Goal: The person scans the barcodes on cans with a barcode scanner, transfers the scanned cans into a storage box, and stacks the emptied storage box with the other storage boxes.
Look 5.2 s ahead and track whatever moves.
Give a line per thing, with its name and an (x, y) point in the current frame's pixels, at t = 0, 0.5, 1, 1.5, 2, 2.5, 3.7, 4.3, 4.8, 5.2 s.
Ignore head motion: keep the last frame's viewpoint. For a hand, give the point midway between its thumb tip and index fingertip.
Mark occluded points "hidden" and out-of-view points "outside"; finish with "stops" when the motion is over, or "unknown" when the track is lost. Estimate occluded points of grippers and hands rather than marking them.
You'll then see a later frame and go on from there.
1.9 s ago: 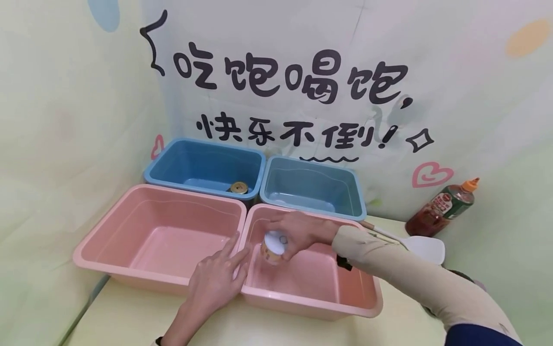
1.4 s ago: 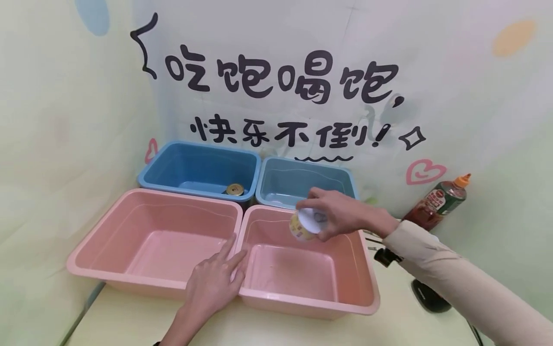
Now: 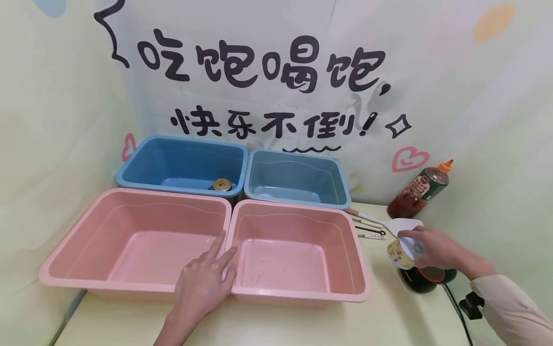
small yellow can with silver lid: (404, 252) (401, 258) (402, 261) (402, 262) (404, 263) (403, 264) (403, 230) (371, 179) (331, 171) (317, 181)
right hand: (409, 252) (404, 259) (408, 261) (409, 263) (410, 265) (408, 265) (409, 233) (375, 178) (333, 171) (318, 182)

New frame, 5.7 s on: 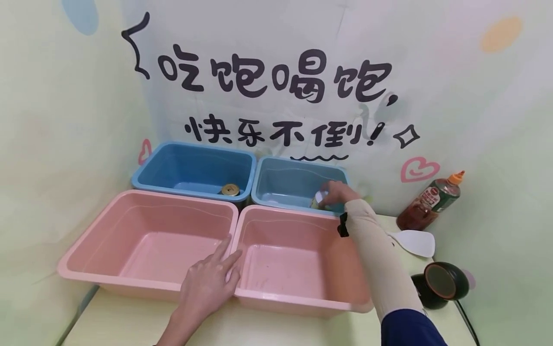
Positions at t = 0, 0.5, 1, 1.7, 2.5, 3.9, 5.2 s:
pink plastic storage box: (302, 260) (302, 260) (302, 260) (302, 260) (302, 260) (302, 260) (318, 264)
left hand: (240, 260) (241, 259) (240, 259) (241, 259) (241, 259) (239, 261) (265, 250)
right hand: (320, 199) (322, 204) (322, 209) (322, 208) (322, 161) (353, 248) (375, 256)

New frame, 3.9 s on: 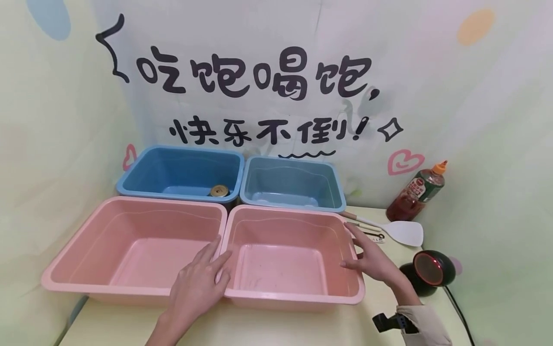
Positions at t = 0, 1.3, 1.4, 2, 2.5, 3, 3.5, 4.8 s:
pink plastic storage box: (295, 257) (309, 260) (309, 260) (310, 260) (315, 254) (306, 232) (264, 186) (128, 185)
left hand: (230, 261) (255, 249) (254, 251) (251, 250) (250, 245) (229, 220) (180, 171) unknown
right hand: (341, 242) (364, 248) (363, 249) (367, 250) (384, 247) (387, 224) (353, 172) (237, 168)

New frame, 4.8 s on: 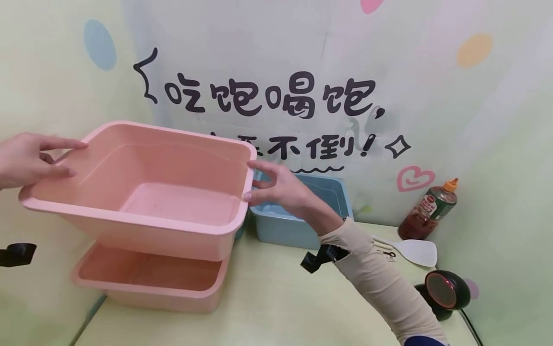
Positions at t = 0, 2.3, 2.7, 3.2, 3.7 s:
pink plastic storage box: (151, 190) (159, 243) (160, 245) stops
right hand: (246, 179) (222, 236) (225, 240) (244, 219) (301, 192)

